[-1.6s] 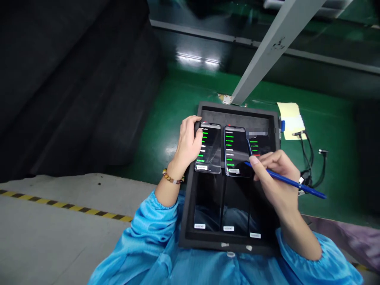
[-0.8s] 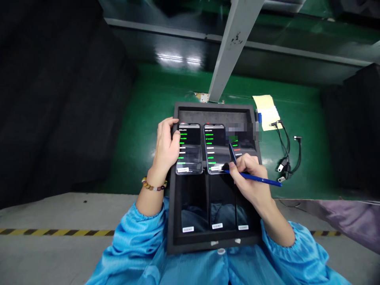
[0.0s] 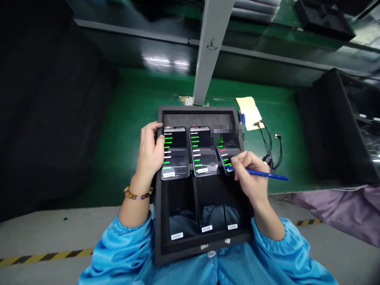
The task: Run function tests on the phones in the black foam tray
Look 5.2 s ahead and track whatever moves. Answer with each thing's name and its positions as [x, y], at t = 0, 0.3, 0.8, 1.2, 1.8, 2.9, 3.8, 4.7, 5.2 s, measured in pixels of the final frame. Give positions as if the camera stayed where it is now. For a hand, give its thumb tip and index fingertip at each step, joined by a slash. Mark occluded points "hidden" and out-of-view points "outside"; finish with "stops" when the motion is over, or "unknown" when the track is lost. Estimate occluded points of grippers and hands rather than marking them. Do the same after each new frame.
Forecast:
blue stylus pen: [259, 173] [269, 176] [268, 177] [269, 176] [260, 140] [271, 143] stops
left hand: [161, 137]/[162, 125] [160, 137]/[163, 125] [160, 137]/[161, 125] [160, 137]/[161, 124] [160, 136]/[161, 125] [182, 153]/[190, 150] [161, 142]/[170, 137] [191, 146]/[199, 142] [165, 139]/[175, 134]
right hand: [234, 157]/[245, 174] [251, 160]/[261, 176] [251, 162]/[259, 177] [253, 161]/[260, 176] [262, 141]/[262, 136] [243, 148]/[231, 144] [219, 145]/[206, 140] [247, 152]/[235, 144] [246, 158]/[233, 152]

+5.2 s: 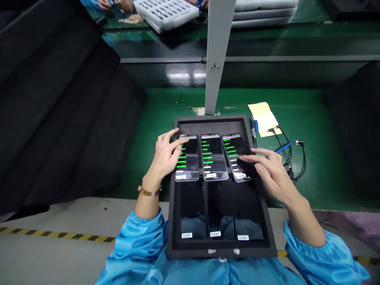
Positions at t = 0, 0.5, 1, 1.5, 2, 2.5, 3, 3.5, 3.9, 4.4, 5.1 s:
left hand: [180, 145]/[188, 141] [177, 158]/[178, 146] [178, 155]/[179, 144] [181, 159]/[188, 152] [204, 136]/[206, 129] [179, 160]/[184, 150] [183, 181]/[189, 171] [173, 169]/[181, 160] [172, 164]/[176, 157] [175, 174]/[183, 171] [191, 152]/[189, 136]
right hand: [257, 166]/[243, 159] [236, 174]/[223, 168] [253, 157]/[240, 153] [239, 164]/[234, 147] [237, 175]/[250, 151] [235, 177]/[247, 153] [246, 188]/[237, 177] [244, 176]/[232, 163] [254, 173]/[244, 164] [239, 172]/[228, 162] [231, 152]/[243, 138]

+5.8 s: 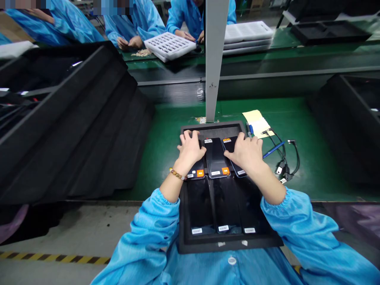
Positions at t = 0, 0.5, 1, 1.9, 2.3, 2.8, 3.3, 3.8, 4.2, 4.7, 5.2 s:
left hand: [202, 148]/[201, 135] [196, 138]/[189, 130] [187, 137]/[182, 132] [184, 161]/[190, 158] [185, 157]/[191, 152] [186, 151]/[193, 149] [200, 157]/[208, 155] [194, 151]/[203, 145] [184, 156]/[190, 151] [204, 154]/[211, 150] [202, 159]/[210, 156]
right hand: [227, 151]/[241, 140] [212, 153]/[222, 141] [205, 152]/[220, 138] [254, 159]/[247, 153] [247, 151]/[239, 146] [255, 153]/[244, 151] [253, 151]/[242, 149] [256, 159]/[246, 155] [254, 161]/[244, 156] stops

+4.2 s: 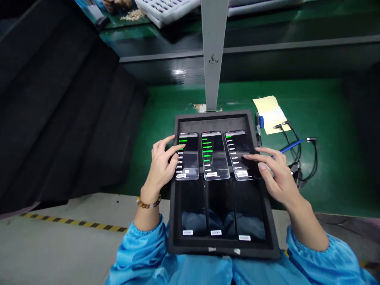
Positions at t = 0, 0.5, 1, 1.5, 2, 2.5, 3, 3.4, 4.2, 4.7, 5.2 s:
blue stylus pen: [291, 146] [291, 146] [291, 146] [291, 146] [291, 146] [291, 146] [291, 146] [291, 146] [319, 149] [295, 133] [274, 120]
short black USB adapter cable: hidden hidden hidden hidden hidden hidden [303, 159] [305, 147] outside [326, 175] [255, 188]
left hand: [176, 154]/[184, 147] [200, 152]/[209, 147] [196, 159]/[207, 155] [189, 150]/[200, 143] [168, 158]/[179, 152] [172, 158]/[182, 155] [175, 155]/[177, 144] [173, 153]/[175, 143] [301, 148]/[300, 153] [278, 122]/[271, 112] [250, 124]/[243, 123]
right hand: [260, 165]/[248, 158] [263, 167]/[251, 159] [260, 167]/[248, 159] [259, 166]/[248, 157] [238, 170]/[225, 160] [256, 170]/[243, 160] [301, 134]/[299, 134] [303, 118]/[308, 117] outside unknown

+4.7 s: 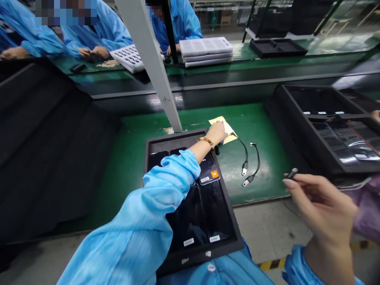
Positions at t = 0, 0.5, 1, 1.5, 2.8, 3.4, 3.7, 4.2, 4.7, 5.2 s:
blue stylus pen: [236, 141] [224, 134] stops
short black USB adapter cable: [253, 167] [218, 190] [217, 187] [229, 192] stops
short black USB adapter cable: [245, 147] [245, 147] [245, 147] [241, 150] [184, 199] [188, 193] [199, 196] stops
short black USB adapter cable: [259, 163] [259, 163] [259, 163] [259, 163] [259, 163] [259, 163] [259, 163] [268, 179] [170, 206] [160, 204]
left hand: [228, 135]/[223, 129] [202, 139]/[199, 139] [209, 143]/[205, 144] [197, 142]/[197, 142] [184, 151]/[184, 153] [185, 149]/[185, 151] [181, 147]/[184, 146] [154, 146]/[162, 148] [158, 150]/[166, 153] [157, 150]/[166, 153]

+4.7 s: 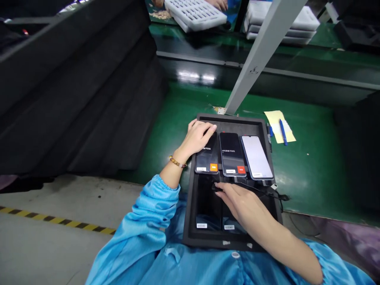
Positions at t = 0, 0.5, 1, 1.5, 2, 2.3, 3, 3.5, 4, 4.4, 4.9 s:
short black USB adapter cable: [218, 187] [206, 181] [207, 181] [209, 180] [209, 180] [208, 179] [209, 179] [228, 185] stops
left hand: [214, 126]/[216, 132] [213, 126]/[216, 132] [213, 126]/[216, 132] [213, 126]/[215, 131] [213, 126]/[215, 129] [216, 128]/[215, 129] [217, 128]/[212, 130] [212, 125]/[213, 128] [206, 133]/[206, 128] [195, 152]/[196, 144] [203, 160]/[199, 146]
right hand: [219, 192]/[216, 190] [207, 184]/[208, 185] [210, 182]/[208, 182] [210, 181]/[208, 181] [212, 179]/[211, 179] [211, 178]/[212, 178] [206, 179]/[219, 176] [254, 279]/[232, 265] [249, 202]/[245, 194] [277, 188]/[271, 178] [263, 185]/[252, 174]

